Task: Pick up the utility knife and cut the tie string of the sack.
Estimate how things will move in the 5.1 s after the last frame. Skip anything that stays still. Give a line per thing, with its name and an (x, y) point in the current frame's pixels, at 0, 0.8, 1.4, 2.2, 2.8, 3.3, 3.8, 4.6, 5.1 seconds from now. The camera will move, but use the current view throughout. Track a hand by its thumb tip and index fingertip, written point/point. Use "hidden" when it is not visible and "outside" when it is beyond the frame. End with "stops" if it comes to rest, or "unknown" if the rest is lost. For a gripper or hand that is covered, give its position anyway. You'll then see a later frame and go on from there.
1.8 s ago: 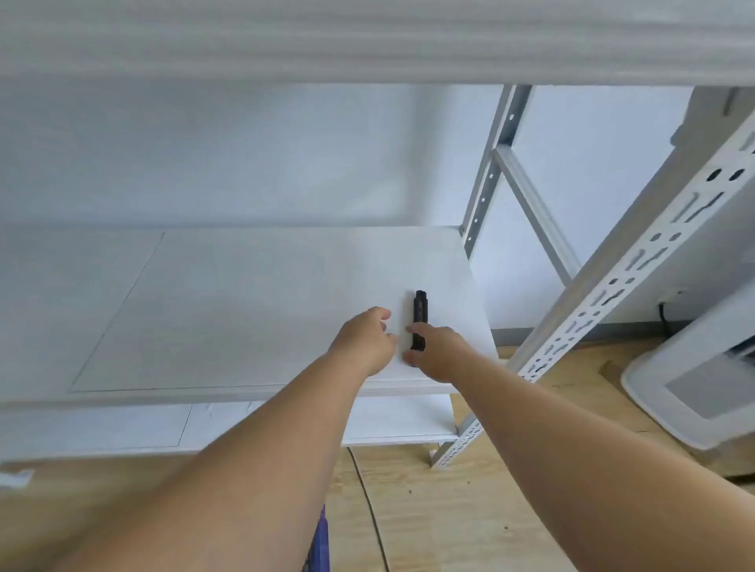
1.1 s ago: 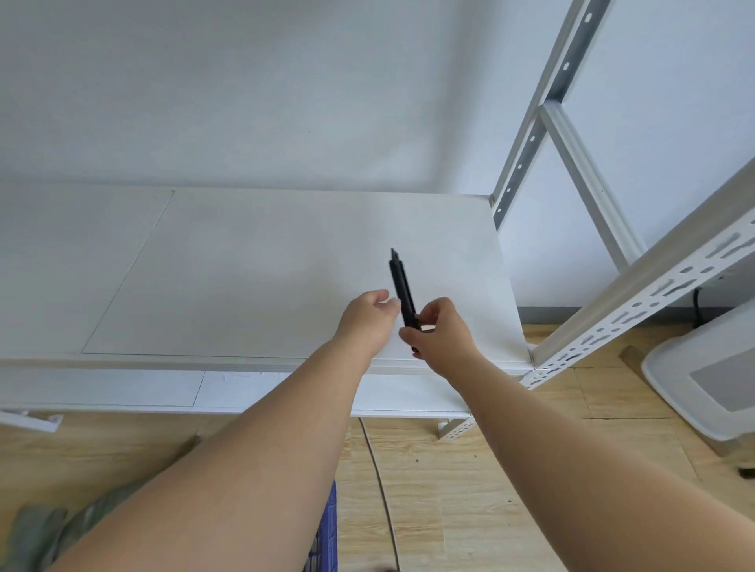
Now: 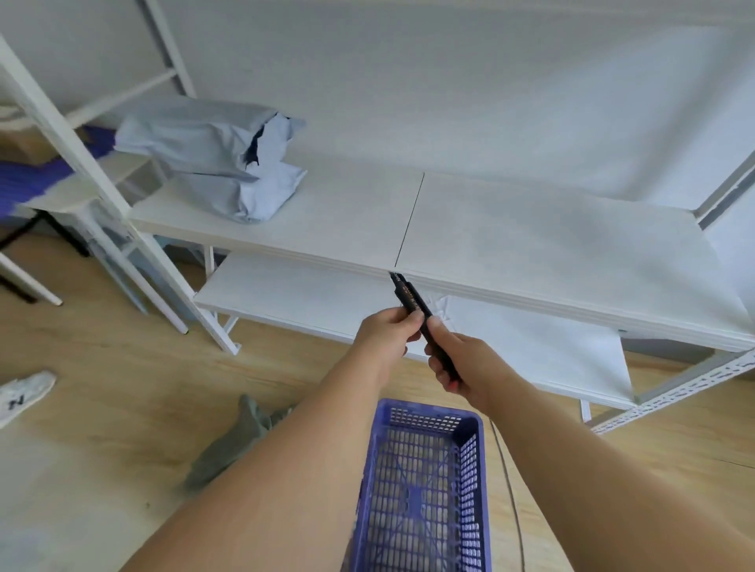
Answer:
black utility knife: (426, 327) (393, 387) (346, 475) (298, 535) (308, 495) (312, 469) (309, 463) (301, 467) (292, 477)
green woven sack: (242, 442) (242, 442) (242, 442) (242, 442) (242, 442) (316, 477) (316, 475) (324, 473) (324, 476)
left hand: (421, 315)/(429, 314) (379, 363)/(383, 352) (256, 471)/(257, 479) (232, 534)/(237, 520) (277, 508)/(272, 491) (282, 480)/(275, 457) (278, 471)/(279, 450) (294, 482)/(278, 449) (288, 473)/(279, 462)
right hand: (428, 318)/(426, 353) (388, 388)/(383, 404) (328, 472)/(328, 466) (277, 525)/(279, 525) (297, 504)/(300, 498) (291, 473)/(302, 460) (287, 458)/(301, 458) (281, 464)/(286, 463) (274, 479)/(278, 476)

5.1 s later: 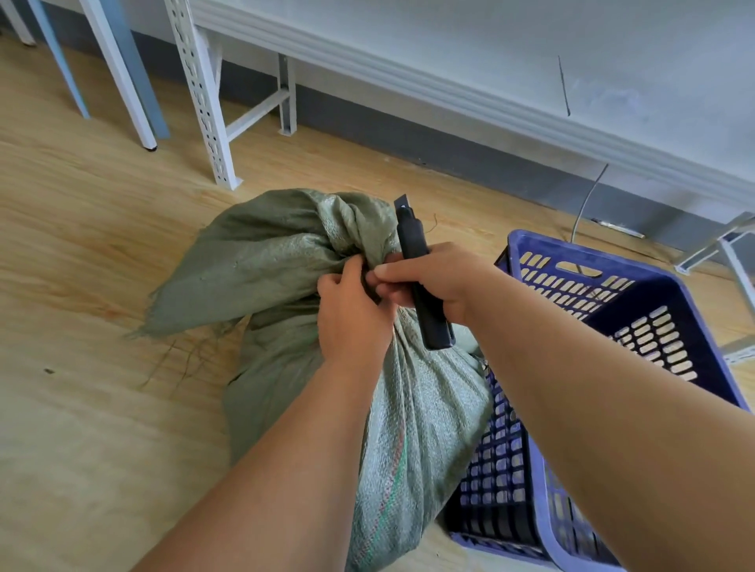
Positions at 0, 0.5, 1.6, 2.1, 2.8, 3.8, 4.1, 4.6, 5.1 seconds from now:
black utility knife: (421, 274) (434, 253) (387, 258) (415, 295) (404, 315) (418, 311) (410, 315) (406, 307) (402, 300)
green woven sack: (372, 372) (372, 365) (326, 362) (338, 370) (337, 377) (344, 382) stops
white zip tie: (390, 284) (374, 280) (336, 276) (363, 279) (361, 295) (376, 304) stops
left hand: (390, 285)/(367, 265) (374, 274)/(366, 259) (321, 270)/(353, 247) (350, 272)/(370, 247) (351, 284)/(364, 263) (367, 304)/(370, 302) stops
right hand: (374, 276)/(384, 271) (391, 237)/(396, 235) (344, 238)/(358, 241) (370, 277)/(382, 273) (356, 303)/(369, 298) (377, 312)/(377, 300) stops

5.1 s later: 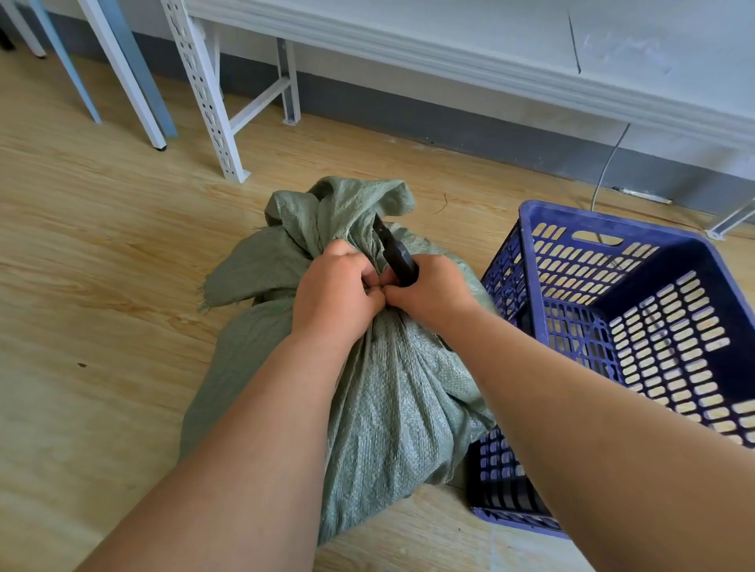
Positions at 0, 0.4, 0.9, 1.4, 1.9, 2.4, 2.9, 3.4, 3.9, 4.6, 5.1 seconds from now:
black utility knife: (408, 276) (404, 283) (407, 290) (424, 330) (434, 332) (429, 333) (430, 331) (422, 332) (423, 329) (415, 324) (411, 314)
green woven sack: (356, 363) (351, 362) (357, 368) (353, 361) (349, 358) (349, 359) (346, 355) stops
white zip tie: (381, 287) (373, 286) (375, 298) (374, 277) (374, 278) (373, 275) (369, 273) (371, 275) (370, 274) stops
left hand: (375, 286)/(373, 284) (364, 280)/(366, 282) (369, 294)/(368, 291) (370, 278)/(373, 276) (370, 277)/(373, 276) (367, 272)/(369, 271) (363, 270)/(365, 269) (364, 273)/(369, 271) (363, 275)/(367, 272) (363, 272)/(368, 270) (355, 273)/(361, 266)
right hand: (385, 292)/(383, 283) (381, 289)/(380, 282) (383, 296)/(385, 295) (402, 292)/(405, 303) (398, 299)/(398, 314) (395, 301)/(393, 311) (398, 294)/(395, 307) (390, 295)/(388, 308) (390, 294)/(392, 312) (386, 293)/(387, 304) (386, 290)/(395, 298)

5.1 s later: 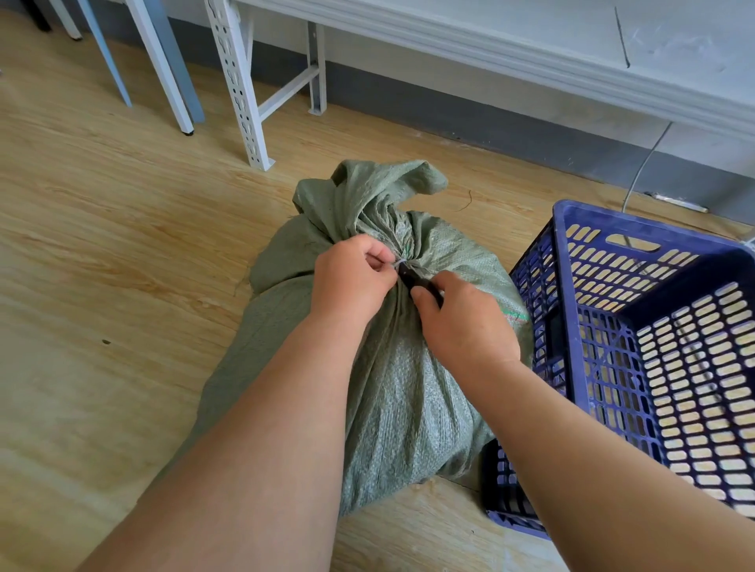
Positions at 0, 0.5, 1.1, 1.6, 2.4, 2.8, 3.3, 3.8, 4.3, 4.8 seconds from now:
black utility knife: (442, 309) (444, 315) (443, 321) (447, 312) (455, 305) (449, 311) (454, 302) (461, 319) stops
left hand: (387, 264)/(393, 258) (383, 259)/(400, 229) (380, 254)/(389, 249) (379, 252)/(396, 249) (411, 277)/(410, 229) (398, 282)/(394, 247) (394, 272)/(394, 246) (388, 268)/(394, 239) stops

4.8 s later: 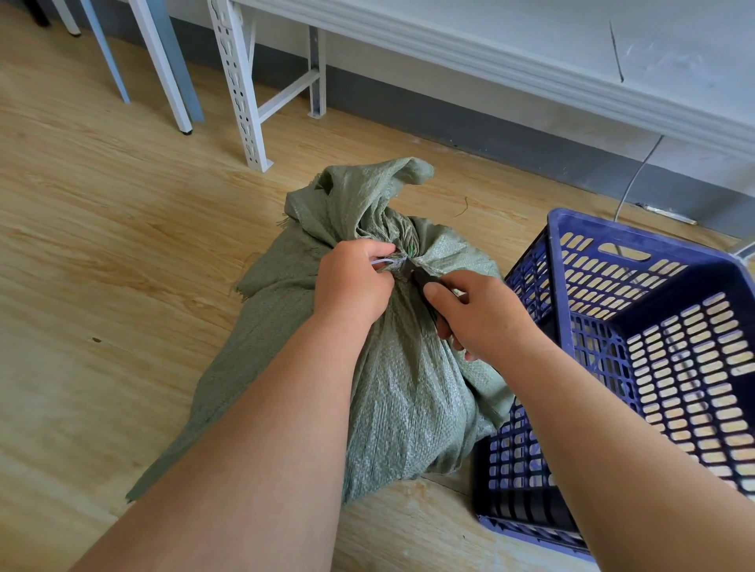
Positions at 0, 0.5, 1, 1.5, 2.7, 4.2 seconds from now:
black utility knife: (455, 318) (451, 318) (451, 321) (453, 321) (477, 284) (448, 318)
left hand: (384, 271)/(391, 241) (383, 271)/(391, 242) (383, 272)/(391, 242) (384, 273)/(391, 243) (370, 276)/(377, 254) (387, 273)/(395, 265)
right hand: (425, 283)/(425, 296) (420, 284)/(422, 297) (420, 287)/(422, 300) (420, 289)/(422, 299) (449, 252)/(450, 262) (412, 294)/(416, 306)

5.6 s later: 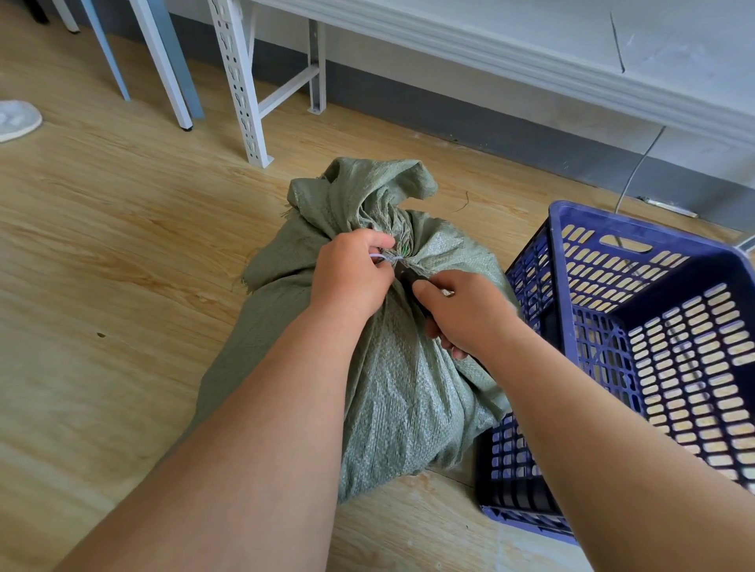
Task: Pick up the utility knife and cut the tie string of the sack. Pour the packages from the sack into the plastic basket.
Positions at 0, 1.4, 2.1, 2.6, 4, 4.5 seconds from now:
black utility knife: (446, 318) (467, 276) (474, 279) (487, 267) outside (677, 148)
green woven sack: (367, 340) (369, 336) (366, 344) (379, 343) (582, 258) (582, 258)
white zip tie: (386, 256) (377, 249) (372, 265) (370, 180) outside hidden
left hand: (381, 258)/(391, 236) (388, 250)/(397, 221) (363, 259)/(368, 268) (379, 173)/(384, 173) (725, 33)/(721, 9) (673, 105)/(662, 92)
right hand: (415, 278)/(415, 295) (422, 258)/(443, 245) (440, 266)/(445, 258) (453, 249)/(460, 241) outside (701, 104)/(670, 122)

